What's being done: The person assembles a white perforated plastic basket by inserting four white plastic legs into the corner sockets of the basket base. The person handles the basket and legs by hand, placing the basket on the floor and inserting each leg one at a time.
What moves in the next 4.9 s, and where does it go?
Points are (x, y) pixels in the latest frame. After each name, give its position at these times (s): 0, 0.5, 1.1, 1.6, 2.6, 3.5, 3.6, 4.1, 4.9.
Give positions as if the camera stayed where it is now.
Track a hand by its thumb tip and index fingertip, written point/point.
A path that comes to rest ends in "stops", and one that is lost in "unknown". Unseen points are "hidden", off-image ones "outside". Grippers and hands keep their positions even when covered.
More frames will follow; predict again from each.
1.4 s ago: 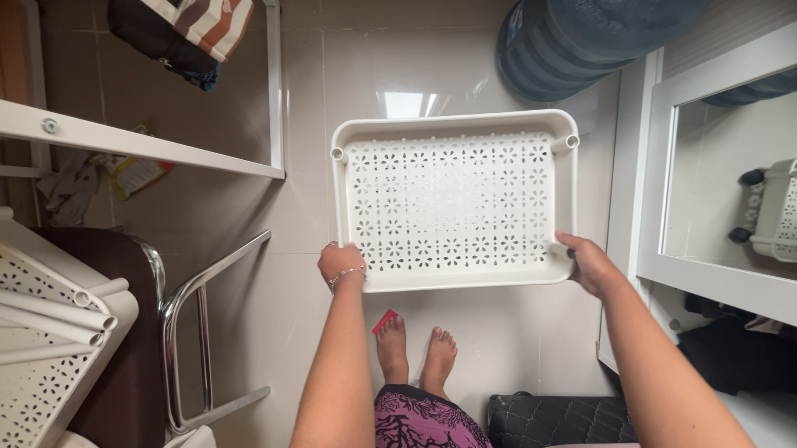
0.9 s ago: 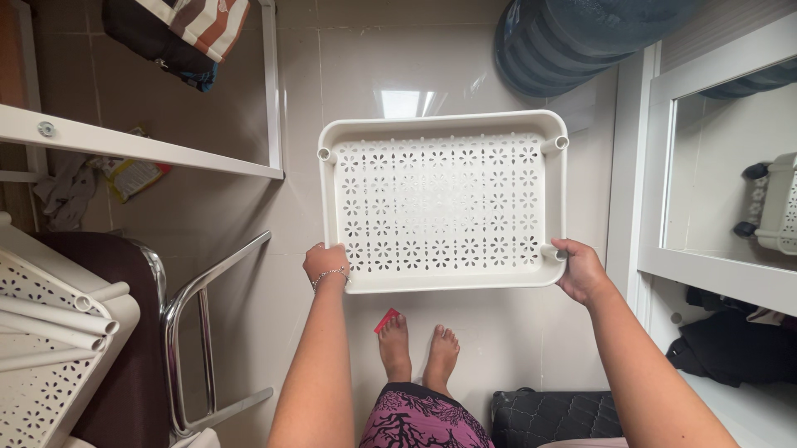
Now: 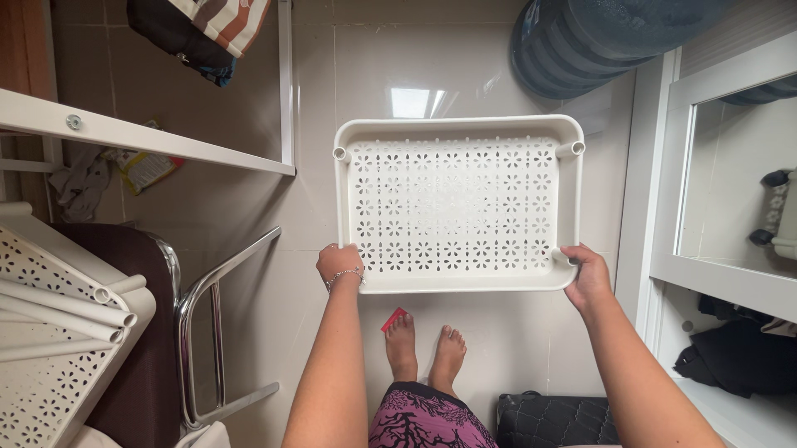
white perforated plastic basket: (458, 205) (453, 202) (454, 200) (456, 200) (458, 207) (458, 215) (458, 219) (452, 217) (425, 226)
left hand: (350, 248)/(348, 253) (349, 248)/(347, 253) (347, 247)/(344, 251) (349, 246)/(339, 247) (348, 254)/(334, 245) (350, 264)/(344, 266) (351, 265)/(344, 271) (362, 158)/(321, 135) (558, 175)/(561, 152)
right hand: (567, 250)/(568, 242) (560, 244)/(566, 219) (564, 244)/(580, 215) (564, 241)/(577, 217) (556, 251)/(559, 248) (561, 253)/(566, 250) (557, 253)/(570, 245) (588, 123)/(556, 145) (545, 165)/(539, 150)

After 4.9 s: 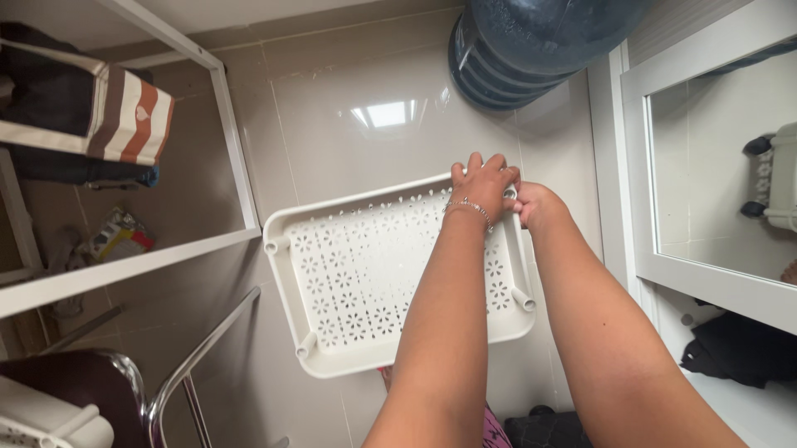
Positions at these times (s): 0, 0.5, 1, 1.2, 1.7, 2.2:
left hand: (516, 211)/(514, 186) (511, 214)/(516, 182) (511, 218)/(514, 184) (503, 218)/(504, 180) (477, 189)/(481, 183) (482, 184)/(485, 176)
right hand: (512, 187)/(503, 172) (506, 186)/(496, 187) (509, 188)/(500, 190) (505, 183)/(497, 190) (505, 169)/(495, 196) (510, 170)/(500, 198)

